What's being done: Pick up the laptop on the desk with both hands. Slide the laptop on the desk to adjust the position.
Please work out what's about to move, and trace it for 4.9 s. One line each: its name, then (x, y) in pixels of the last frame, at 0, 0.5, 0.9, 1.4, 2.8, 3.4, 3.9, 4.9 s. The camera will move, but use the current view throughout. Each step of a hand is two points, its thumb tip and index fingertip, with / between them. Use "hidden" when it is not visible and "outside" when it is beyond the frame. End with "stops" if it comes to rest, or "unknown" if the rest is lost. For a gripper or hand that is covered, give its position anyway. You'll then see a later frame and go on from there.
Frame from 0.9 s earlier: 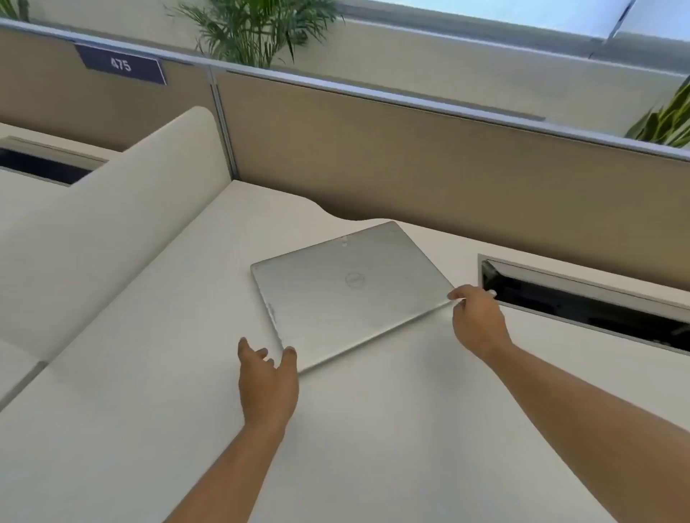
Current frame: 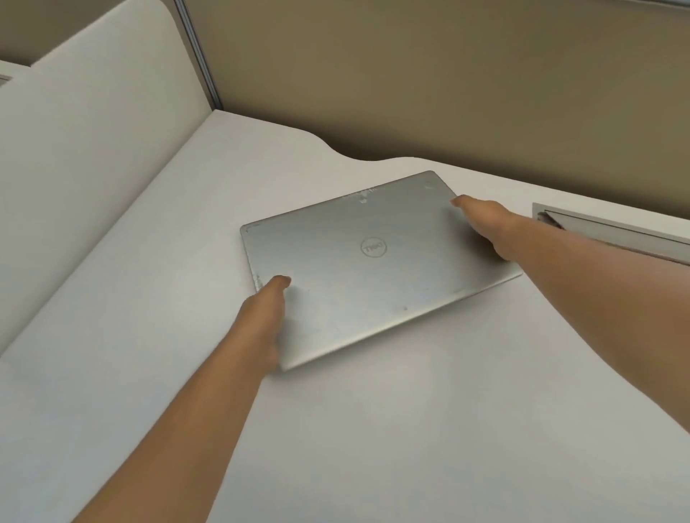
silver Dell laptop: (375, 259) (419, 333) (495, 495) outside outside outside outside outside
left hand: (287, 275)/(279, 292) (322, 377)/(314, 401) outside outside outside outside outside/(326, 513) outside/(317, 491)
right hand: (451, 198)/(459, 214) (526, 244)/(535, 266) (636, 380)/(629, 425) (669, 502)/outside outside outside outside outside

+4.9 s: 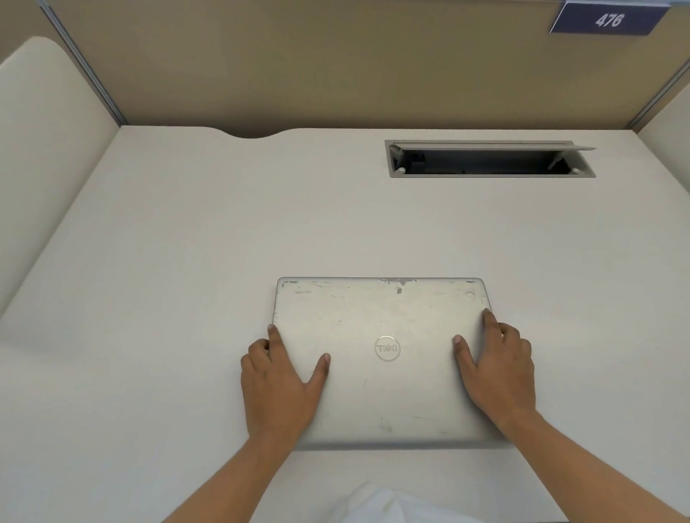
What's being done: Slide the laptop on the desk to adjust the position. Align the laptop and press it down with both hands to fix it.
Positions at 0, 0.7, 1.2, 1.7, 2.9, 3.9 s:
silver Dell laptop: (387, 359) (388, 360) (390, 358) (382, 305) (369, 231) (368, 228)
left hand: (323, 354)/(268, 330) (332, 354)/(275, 338) (331, 354)/(275, 337) (329, 297)/(275, 286) (325, 224)/(284, 223) (347, 219)/(326, 199)
right hand: (460, 338)/(489, 315) (457, 339)/(496, 330) (455, 330)/(495, 322) (443, 280)/(478, 275) (422, 209)/(453, 209) (387, 216)/(398, 193)

